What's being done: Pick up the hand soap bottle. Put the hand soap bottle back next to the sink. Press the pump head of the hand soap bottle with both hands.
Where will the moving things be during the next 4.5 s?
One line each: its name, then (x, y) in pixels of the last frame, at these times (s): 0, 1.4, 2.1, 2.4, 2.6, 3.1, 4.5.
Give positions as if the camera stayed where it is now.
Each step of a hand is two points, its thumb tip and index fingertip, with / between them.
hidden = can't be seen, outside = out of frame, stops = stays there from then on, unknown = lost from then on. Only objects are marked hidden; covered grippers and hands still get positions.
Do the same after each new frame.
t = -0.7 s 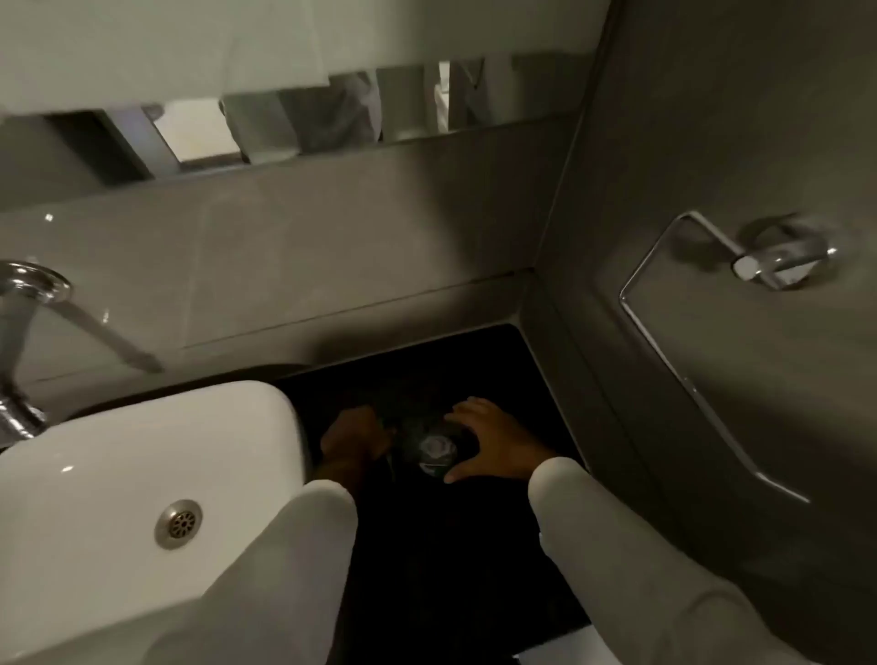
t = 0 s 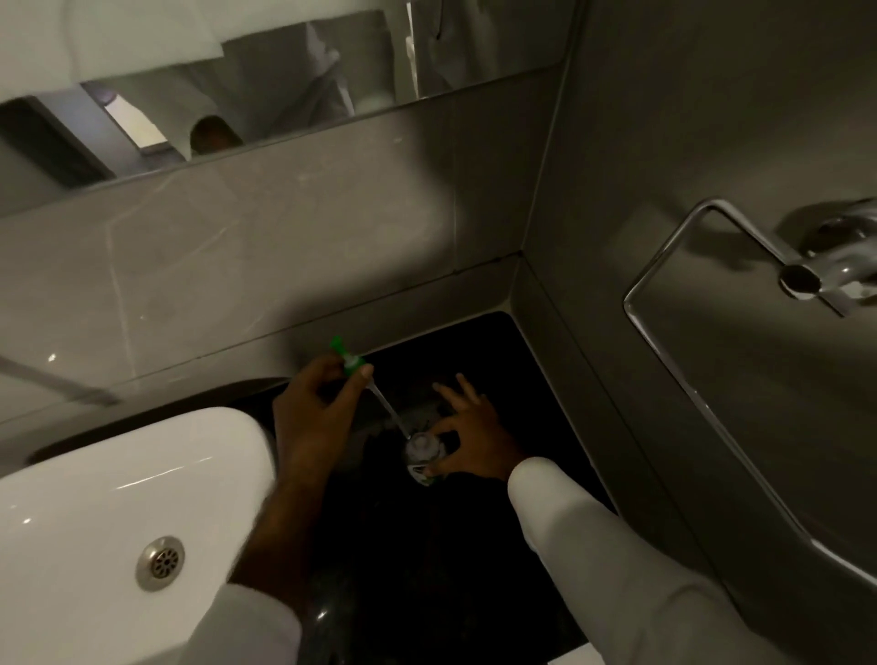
green soap pump head with tube: (354, 365) (416, 428) (419, 430) (417, 435) (417, 432) (420, 426) (426, 442)
left hand: (365, 370)/(352, 361) (426, 454)/(425, 429) (416, 450)/(406, 411) (423, 446)/(408, 414) (432, 452)/(409, 405) (422, 444)/(399, 398) (424, 449)/(424, 434)
right hand: (427, 469)/(432, 447) (426, 466)/(429, 439) (423, 468)/(430, 437) (425, 467)/(432, 438) (426, 465)/(435, 426) (421, 466)/(429, 422) (429, 469)/(428, 437)

